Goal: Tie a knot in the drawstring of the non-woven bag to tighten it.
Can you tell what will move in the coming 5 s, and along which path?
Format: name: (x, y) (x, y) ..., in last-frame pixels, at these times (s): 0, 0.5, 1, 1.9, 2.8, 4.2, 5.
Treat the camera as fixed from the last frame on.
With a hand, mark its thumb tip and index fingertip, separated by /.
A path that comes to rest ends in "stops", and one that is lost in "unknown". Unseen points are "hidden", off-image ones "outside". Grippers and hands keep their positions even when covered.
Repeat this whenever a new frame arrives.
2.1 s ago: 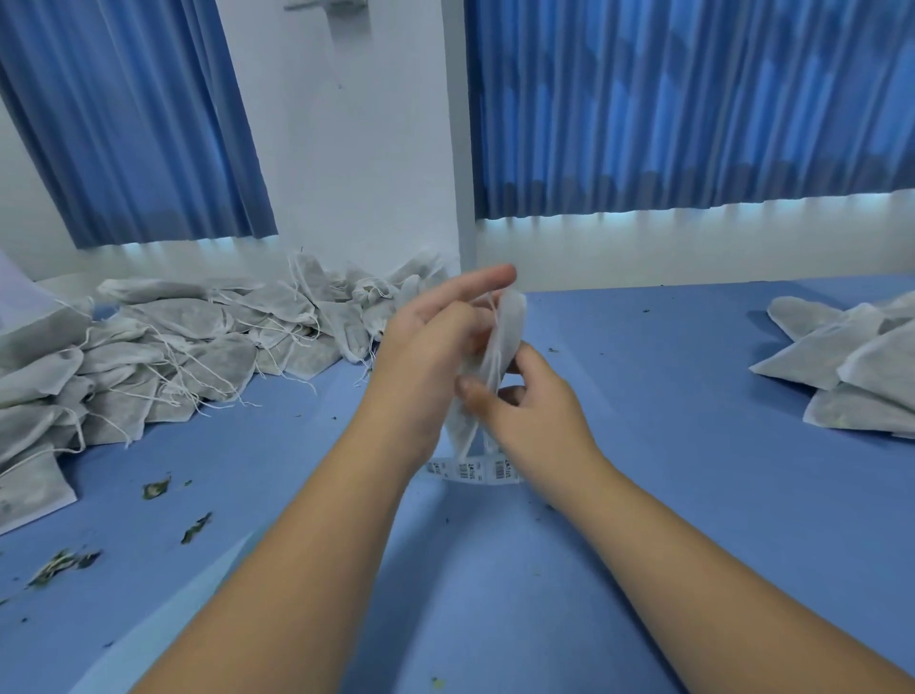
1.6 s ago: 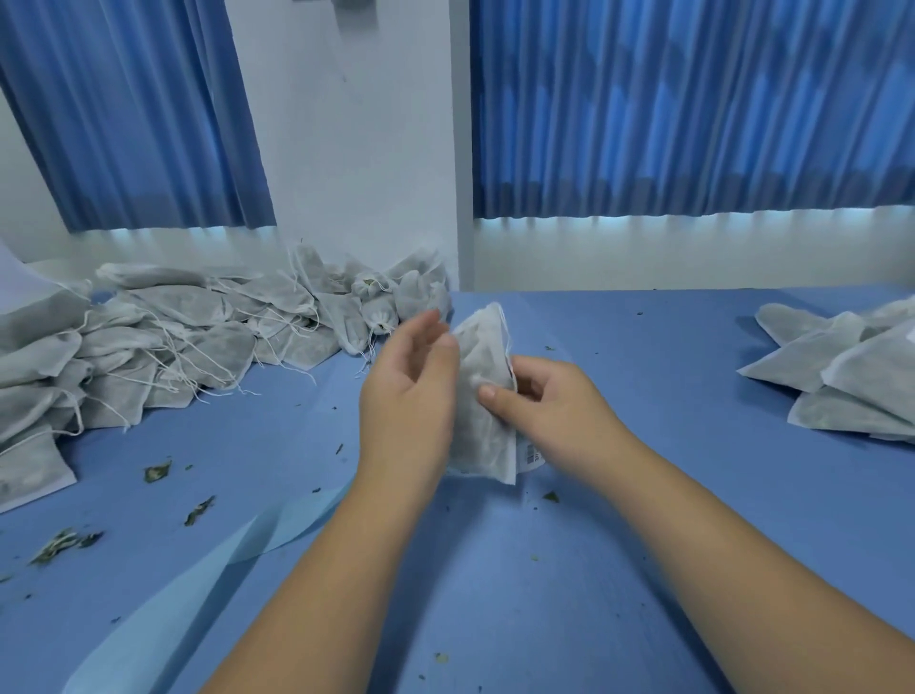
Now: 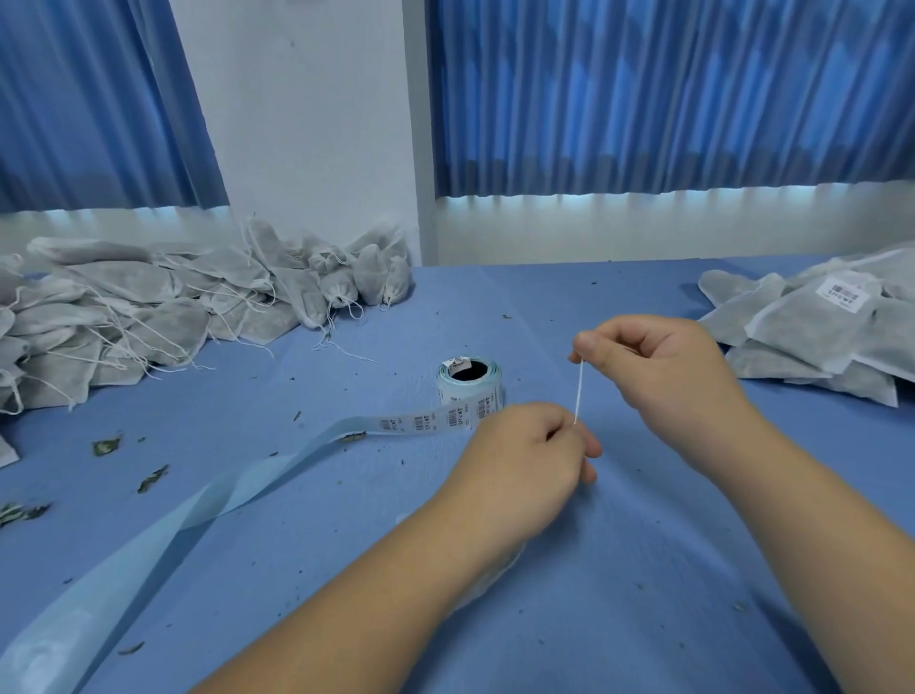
white non-woven drawstring bag: (489, 575) (477, 511) (441, 543) (458, 532) (463, 521) stops
left hand: (571, 428)/(603, 458) (508, 350)/(540, 357) (559, 407)/(571, 443) (525, 394)/(526, 417) (543, 397)/(535, 409) (529, 393)/(536, 405) (533, 390)/(527, 421)
right hand: (576, 335)/(577, 365) (526, 376)/(527, 404) (552, 382)/(560, 414) (531, 402)/(534, 414) (530, 405)/(540, 388) (522, 413)/(529, 428) (523, 411)/(533, 424)

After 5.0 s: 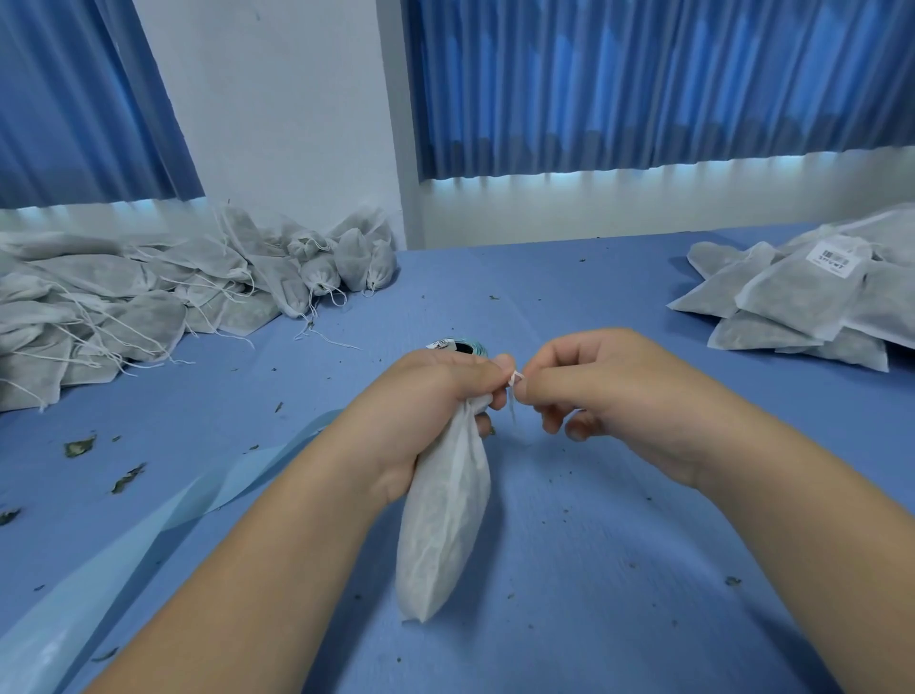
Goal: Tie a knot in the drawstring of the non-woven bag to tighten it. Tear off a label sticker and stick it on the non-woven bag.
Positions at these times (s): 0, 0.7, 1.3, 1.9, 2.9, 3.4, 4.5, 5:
white non-woven drawstring bag: (445, 509) (457, 508) (465, 512) (472, 519) (473, 520) (454, 492) (450, 501) (438, 499)
left hand: (516, 369)/(509, 401) (503, 353)/(503, 391) (506, 348)/(517, 377) (511, 352)/(516, 381) (513, 352)/(522, 376) (481, 326)/(489, 356) (486, 338)/(485, 366) (484, 340)/(482, 367)
right hand: (505, 391)/(516, 404) (534, 340)/(536, 350) (506, 362)/(519, 386) (514, 366)/(514, 383) (516, 362)/(513, 389) (555, 344)/(565, 357) (565, 338)/(586, 360) (559, 358)/(606, 362)

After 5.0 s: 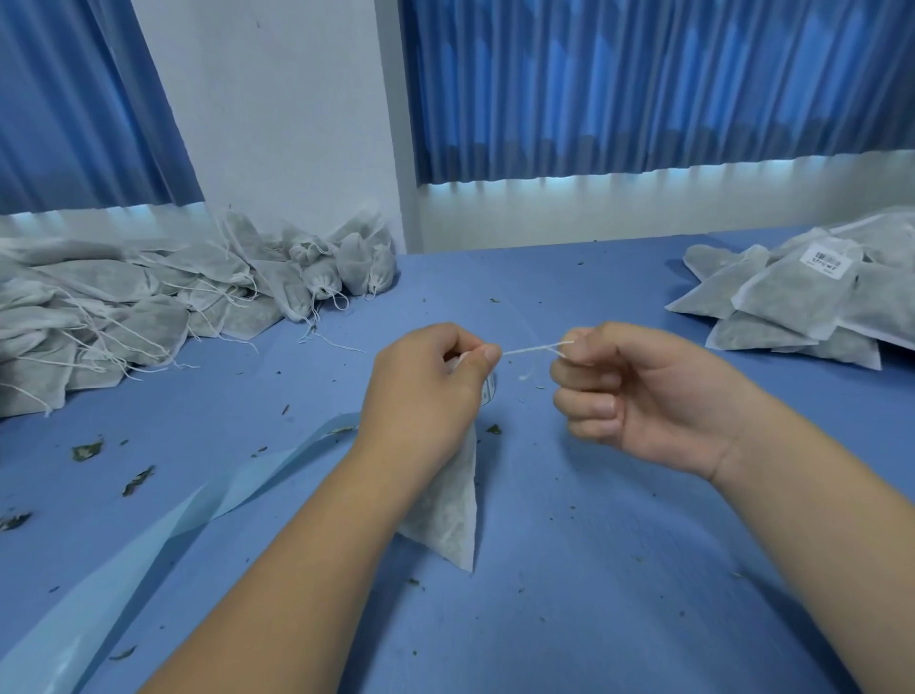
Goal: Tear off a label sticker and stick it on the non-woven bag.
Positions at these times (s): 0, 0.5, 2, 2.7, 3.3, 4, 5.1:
white non-woven drawstring bag: (449, 497) (523, 490) (341, 466) (332, 475) (338, 480) (334, 486) (328, 489)
roll of barcode labels on blue backing: (489, 385) (489, 385) (489, 385) (447, 370) (437, 371) (445, 365) (443, 367)
white barcode label sticker: hidden hidden (376, 421) (388, 426) (387, 428) (387, 431) (410, 441)
left hand: (491, 342)/(489, 368) (553, 435)/(522, 455) (315, 423)/(306, 451) (283, 430)/(269, 460) (291, 430)/(281, 452) (285, 436)/(270, 464) (280, 438)/(258, 470)
right hand: (566, 357)/(612, 362) (634, 288)/(662, 300) (483, 414)/(465, 398) (395, 420)/(393, 433) (371, 438)/(375, 448) (408, 424)/(394, 408) (427, 429)/(394, 420)

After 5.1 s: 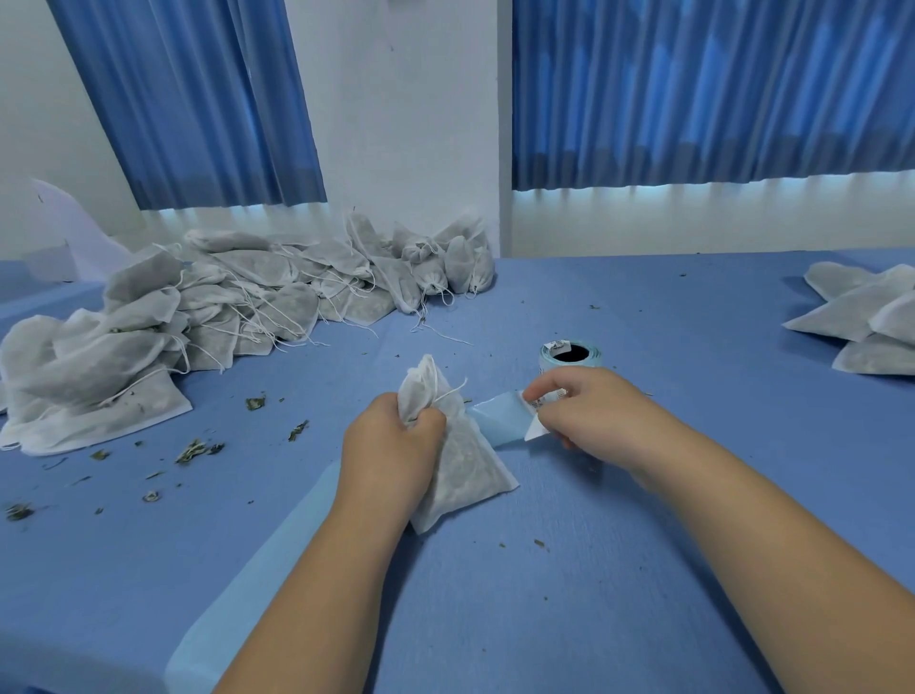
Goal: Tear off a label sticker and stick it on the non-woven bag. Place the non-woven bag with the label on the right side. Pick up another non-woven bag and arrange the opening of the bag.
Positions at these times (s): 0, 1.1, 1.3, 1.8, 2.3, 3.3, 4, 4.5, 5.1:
white non-woven drawstring bag: (457, 455) (624, 459) (642, 477) (657, 481) (639, 471) (626, 455) (678, 441) outside outside
white barcode label sticker: (539, 421) (732, 329) (695, 343) (684, 351) (658, 392) (655, 412) (723, 394) outside outside
left hand: (419, 407)/(405, 430) (663, 386)/(633, 414) (687, 407)/(663, 429) (673, 439)/(692, 433) (660, 421)/(676, 413) (668, 369)/(667, 403) (710, 369)/(722, 394) outside outside
right hand: (547, 414)/(517, 403) (746, 367)/(699, 329) (692, 370)/(676, 345) (694, 373)/(678, 357) (698, 400)/(661, 399) (643, 409)/(643, 396) (720, 395)/(709, 392) outside outside

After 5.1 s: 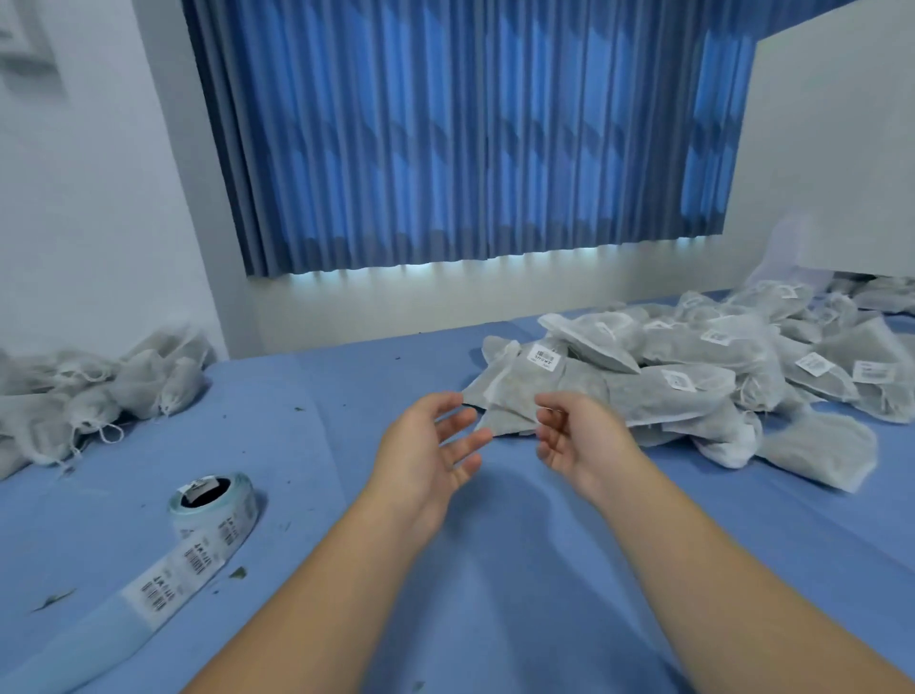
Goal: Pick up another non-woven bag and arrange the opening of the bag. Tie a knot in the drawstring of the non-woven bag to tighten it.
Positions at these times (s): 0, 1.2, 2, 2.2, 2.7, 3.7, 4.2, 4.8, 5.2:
white non-woven drawstring bag: (36, 426) (36, 426) (29, 438) (29, 458) (191, 417) (234, 594) (246, 606) (216, 638) (224, 627)
roll of barcode labels on blue backing: (213, 509) (188, 511) (191, 511) (185, 512) (104, 530) stops
left hand: (455, 399)/(468, 401) (24, 462)/(27, 444) (14, 437)/(13, 440) outside/(17, 423) (174, 373)/(185, 372) (267, 438)/(271, 485) (253, 450)/(272, 468) (270, 488)/(262, 517) (240, 472)/(221, 495)
right hand: (533, 405)/(534, 407) (159, 470)/(181, 437) (187, 456)/(187, 464) (184, 461)/(189, 467) (154, 396)/(166, 374) (314, 422)/(305, 443) (276, 478)/(272, 502) (293, 468)/(292, 495) (294, 450)/(283, 453)

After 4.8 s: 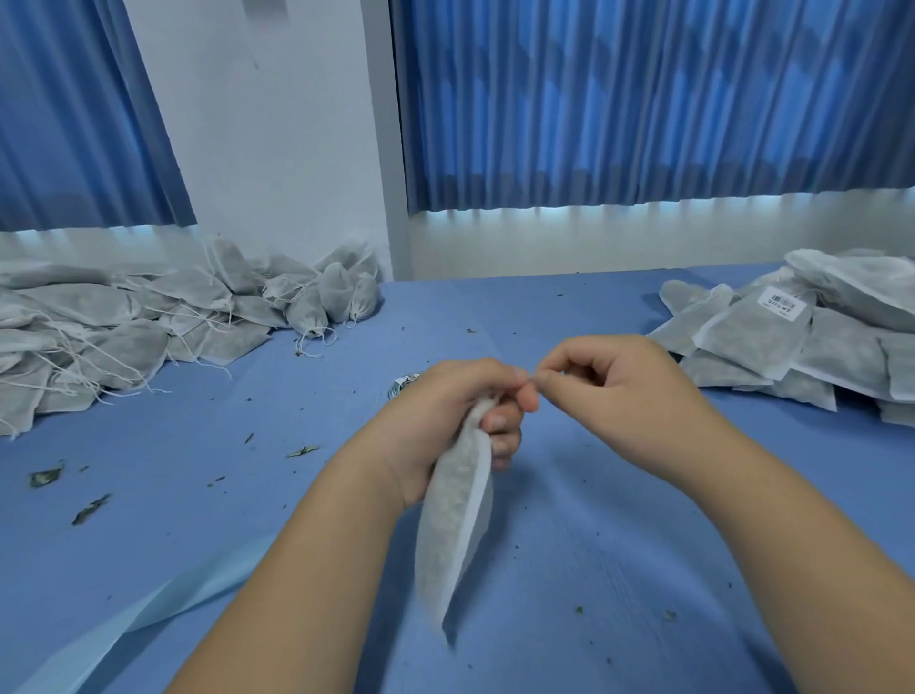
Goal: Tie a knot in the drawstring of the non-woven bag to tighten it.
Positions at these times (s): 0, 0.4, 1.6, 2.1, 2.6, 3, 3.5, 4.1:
white non-woven drawstring bag: (455, 515) (464, 507) (458, 527) (463, 522) (467, 517) (475, 519) (475, 517) (468, 530)
left hand: (530, 386)/(528, 412) (497, 366)/(489, 383) (534, 406)/(529, 420) (544, 402)/(536, 407) (533, 385)/(522, 401) (545, 389)/(530, 407) (530, 384)/(529, 402) (532, 397)/(528, 427)
right hand: (536, 373)/(537, 400) (543, 355)/(537, 354) (541, 401)/(542, 418) (554, 400)/(543, 416) (527, 392)/(537, 382) (544, 391)/(528, 391) (541, 411)/(532, 414) (536, 405)/(544, 400)

